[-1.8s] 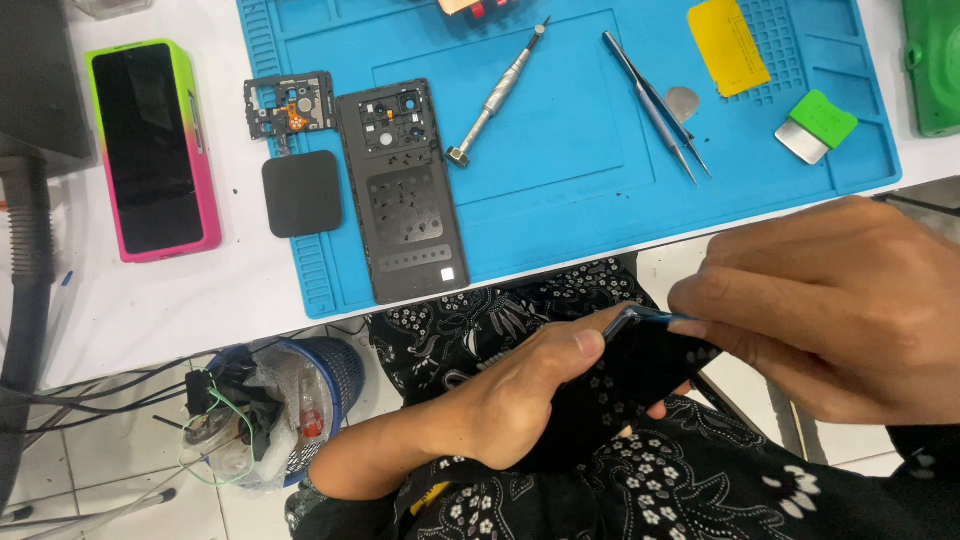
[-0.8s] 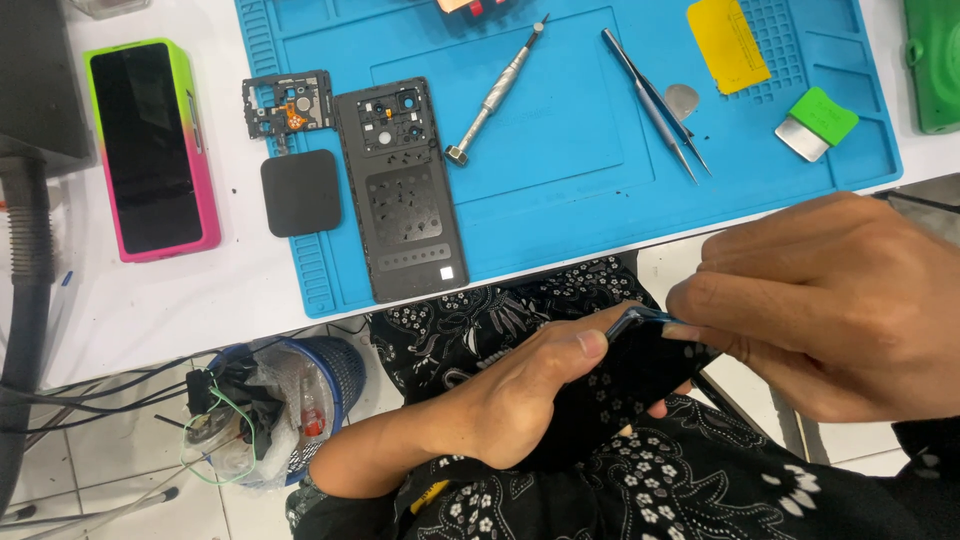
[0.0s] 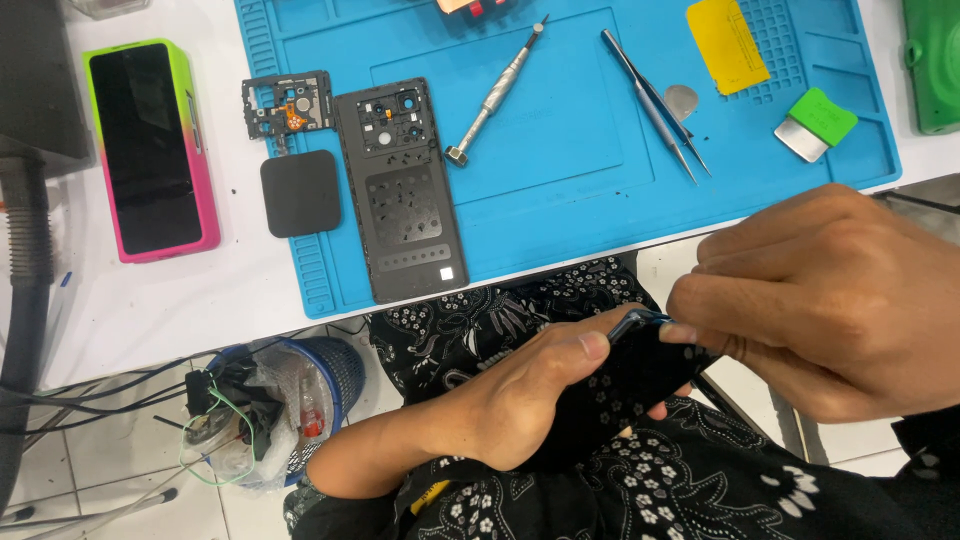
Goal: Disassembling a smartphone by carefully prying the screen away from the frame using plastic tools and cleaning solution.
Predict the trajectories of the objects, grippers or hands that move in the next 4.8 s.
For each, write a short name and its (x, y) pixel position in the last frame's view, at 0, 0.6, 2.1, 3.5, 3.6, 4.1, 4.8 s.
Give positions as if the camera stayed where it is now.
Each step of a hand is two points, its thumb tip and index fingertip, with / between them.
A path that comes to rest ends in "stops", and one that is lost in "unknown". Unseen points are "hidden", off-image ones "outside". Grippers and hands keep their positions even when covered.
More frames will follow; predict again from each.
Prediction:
black smartphone without back cover: (621, 382) (620, 379) (480, 186) (451, 156) (450, 155) (503, 186) (501, 212)
green-handled metal pry blade: (816, 123) (816, 123) (816, 123) (825, 118) (838, 127) (691, 217) (656, 237)
thin translucent blue plastic sheet: (660, 320) (656, 311) hidden (628, 139) stops
left hand: (609, 330)/(683, 363) (598, 322)/(681, 337) (404, 346)/(373, 143) (326, 166)/(498, 82) (331, 166)/(499, 76) (392, 185)/(572, 148) (400, 247)/(536, 151)
right hand: (679, 329)/(717, 332) (680, 318)/(730, 322) (644, 165)/(614, 132) (796, 132)/(847, 83) (806, 132)/(870, 102) (664, 237)/(698, 211) (636, 233)/(665, 218)

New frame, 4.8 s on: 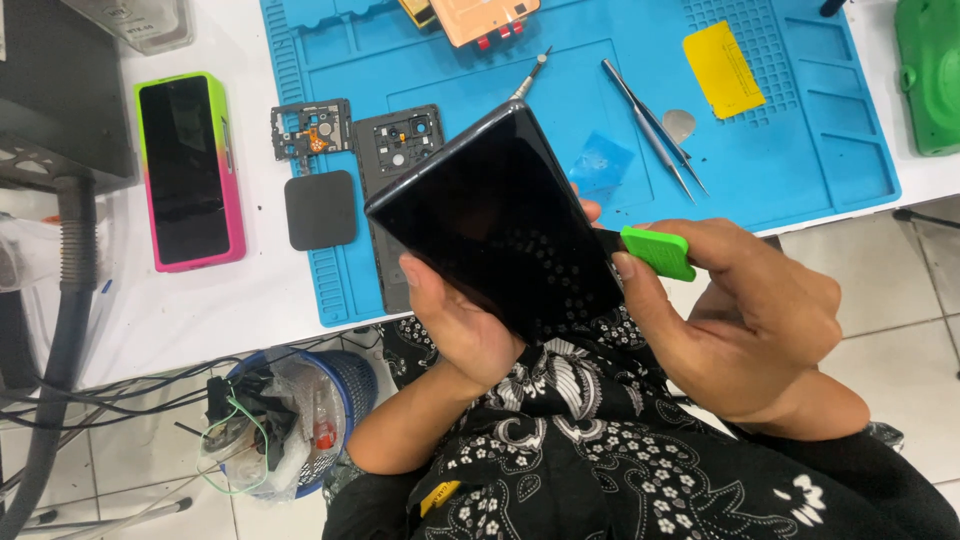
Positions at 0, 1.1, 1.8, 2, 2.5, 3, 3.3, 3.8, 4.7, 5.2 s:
black smartphone without back cover: (501, 225) (525, 160) (517, 158) (520, 159) (518, 162) (525, 162) (527, 160) (530, 161) stops
green-handled metal pry blade: (648, 251) (636, 170) (624, 192) (629, 179) (640, 143) (651, 109) (656, 90) (662, 93) (640, 185) (642, 186)
left hand: (408, 256)/(534, 170) (544, 173)/(523, 177) (541, 175)/(524, 181) (543, 176)/(527, 197) (550, 180)/(531, 213) (557, 184)/(540, 209) (557, 185)/(537, 215) (560, 186)/(539, 217) (563, 184)/(537, 219) (565, 183)/(534, 231)
right hand: (628, 246)/(655, 232) (601, 176)/(625, 188) (589, 195)/(611, 210) (592, 181)/(611, 196) (600, 143)/(630, 171) (603, 109)/(634, 141) (607, 90)/(630, 113) (609, 98)/(636, 116) (596, 188)/(605, 195) (597, 187)/(608, 195)

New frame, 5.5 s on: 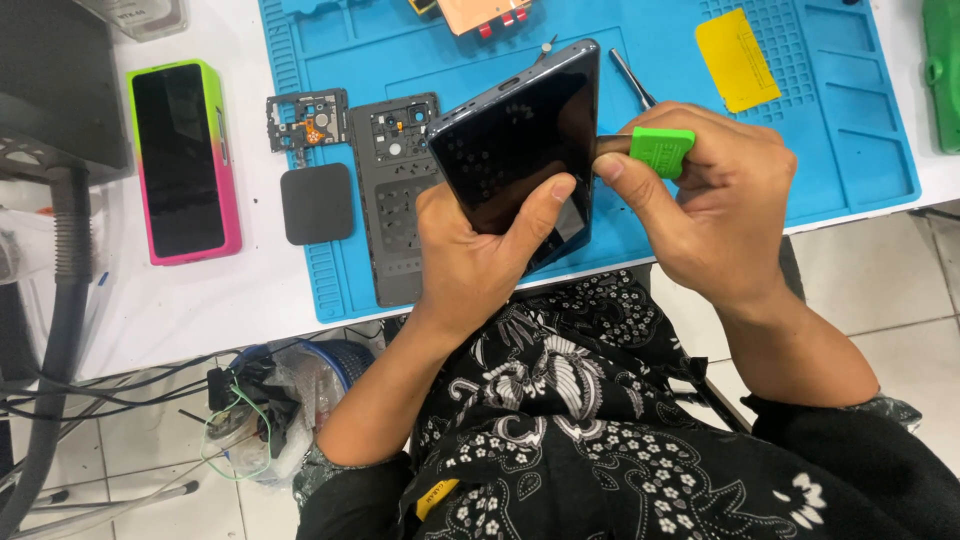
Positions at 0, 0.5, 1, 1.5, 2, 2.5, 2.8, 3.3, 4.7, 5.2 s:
green-handled metal pry blade: (650, 150) (679, 89) (650, 175) (647, 185) (648, 170) (641, 199) (640, 204) (715, 142) (634, 191) (649, 178)
left hand: (560, 186)/(541, 227) (567, 191)/(529, 235) (568, 187)/(535, 231) (568, 189)/(539, 233) (566, 188)/(540, 219) (569, 188)/(543, 222) (568, 187)/(537, 227) (557, 189)/(529, 222) (536, 159)/(511, 134) (553, 157)/(527, 140)
right hand: (597, 152)/(622, 169) (613, 95)/(638, 107) (598, 184)/(616, 197) (596, 187)/(619, 200) (621, 177)/(637, 183) (609, 199)/(631, 210) (607, 207)/(624, 215) (673, 141)/(699, 171) (605, 186)/(613, 190) (612, 170)/(618, 185)

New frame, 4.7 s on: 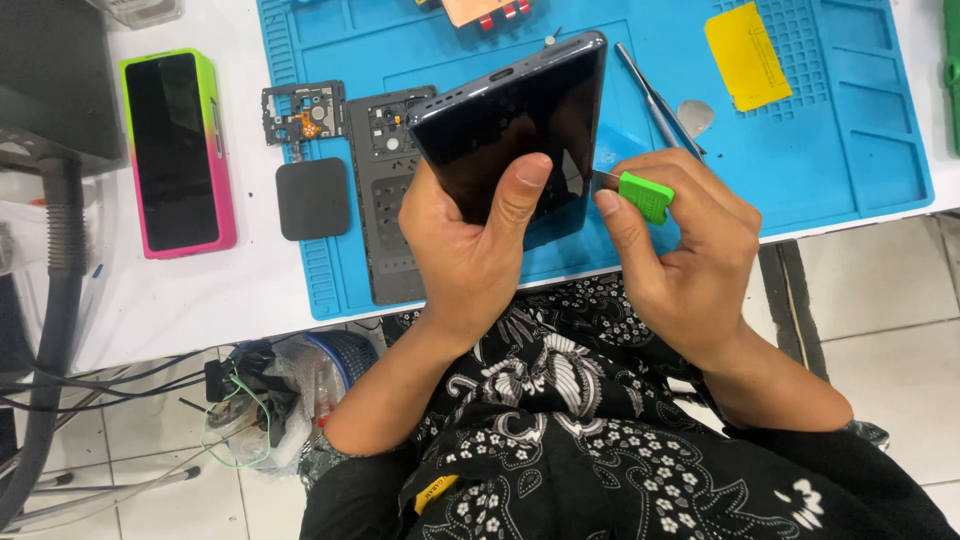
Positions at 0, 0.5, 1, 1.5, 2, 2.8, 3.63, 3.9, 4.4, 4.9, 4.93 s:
black smartphone without back cover: (514, 145) (532, 145) (535, 148) (528, 146) (536, 143) (535, 146) (615, 295) (622, 334) (516, 162) (534, 151) (534, 151)
green-handled metal pry blade: (636, 193) (652, 181) (668, 159) (701, 136) (656, 185) (647, 195) (690, 226) (666, 235) (671, 181) (653, 176) (651, 176)
left hand: (535, 160)/(510, 133) (553, 158)/(527, 140) (558, 160)/(535, 142) (548, 161)/(526, 141) (554, 152)/(531, 134) (574, 163)/(532, 147) (590, 288)/(599, 239) (639, 352)/(663, 332) (553, 180)/(574, 105) (550, 127)/(581, 94) (552, 129)/(579, 100)
right hand: (606, 188)/(615, 191) (614, 172)/(620, 187) (613, 156)/(625, 177) (656, 131)/(654, 132) (622, 181)/(633, 183) (617, 179)/(629, 194) (641, 233)/(636, 206) (650, 244)/(648, 242) (638, 185)/(639, 166) (629, 173)/(638, 161) (629, 172)/(637, 162)

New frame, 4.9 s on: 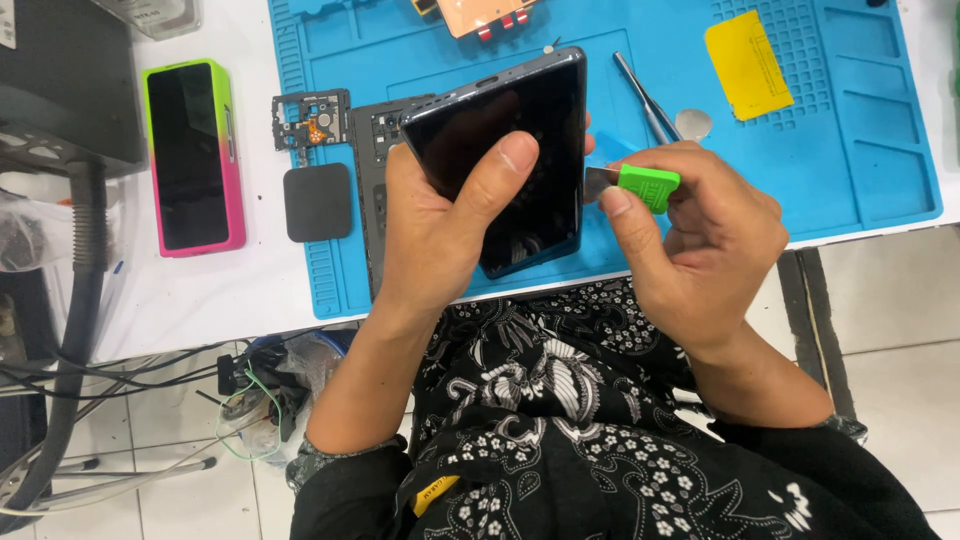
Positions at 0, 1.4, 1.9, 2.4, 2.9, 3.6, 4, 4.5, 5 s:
black smartphone without back cover: (513, 162) (508, 197) (503, 195) (493, 202) (496, 207) stops
green-handled metal pry blade: (636, 186) (637, 214) (639, 192) (652, 162) (668, 146) (664, 164) (659, 177) (647, 195) (640, 208)
left hand: (527, 141)/(559, 112) (441, 124)/(577, 94) (441, 120)/(572, 90) (440, 133)/(573, 96) (441, 141)/(575, 101) (445, 147)/(575, 109) stops
right hand: (614, 182)/(623, 172) (604, 207)/(621, 221) (608, 183)/(615, 199) (611, 152)/(616, 175) (617, 132)/(631, 170) (607, 155)/(628, 177) (604, 171)/(615, 178) (594, 194)/(617, 208) (589, 208)/(610, 216)

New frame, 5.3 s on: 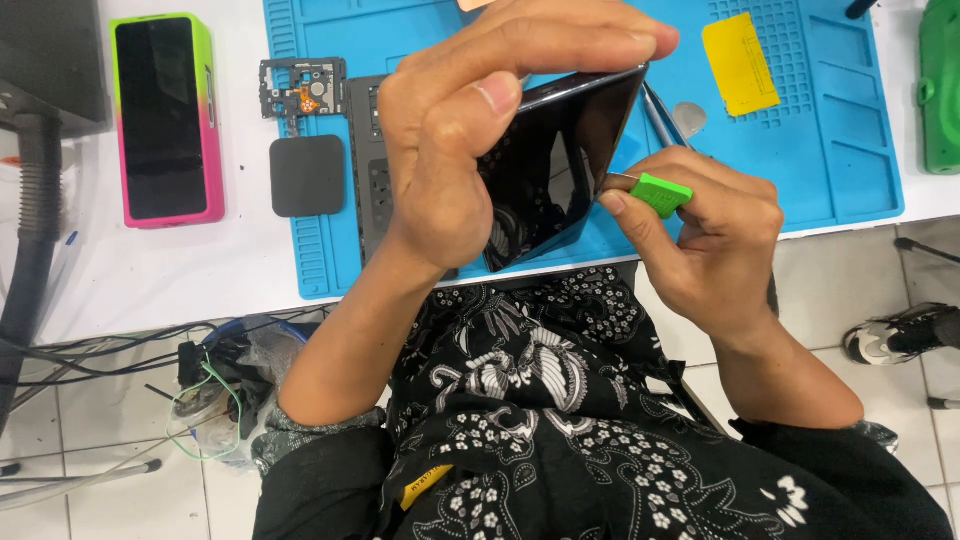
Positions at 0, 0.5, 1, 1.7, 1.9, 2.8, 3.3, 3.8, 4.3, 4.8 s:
black smartphone without back cover: (546, 164) (541, 154) (546, 153) (537, 153) (535, 155) (527, 164) stops
green-handled metal pry blade: (651, 192) (647, 188) (650, 183) (657, 163) (660, 157) (658, 146) stops
left hand: (506, 89)/(635, 66) (493, 74)/(618, 53) (502, 78)/(620, 52) (494, 74)/(612, 48) (491, 75)/(609, 51) (480, 74)/(607, 44) (477, 73)/(605, 37) stops
right hand: (605, 191)/(617, 201) (612, 186)/(621, 195) (612, 177)/(614, 185) (615, 154)/(621, 168) (615, 148)/(623, 159) (649, 142)/(637, 135) (619, 148)/(648, 166) (618, 151)/(633, 170) (618, 142)/(631, 163) (620, 136)/(628, 174)

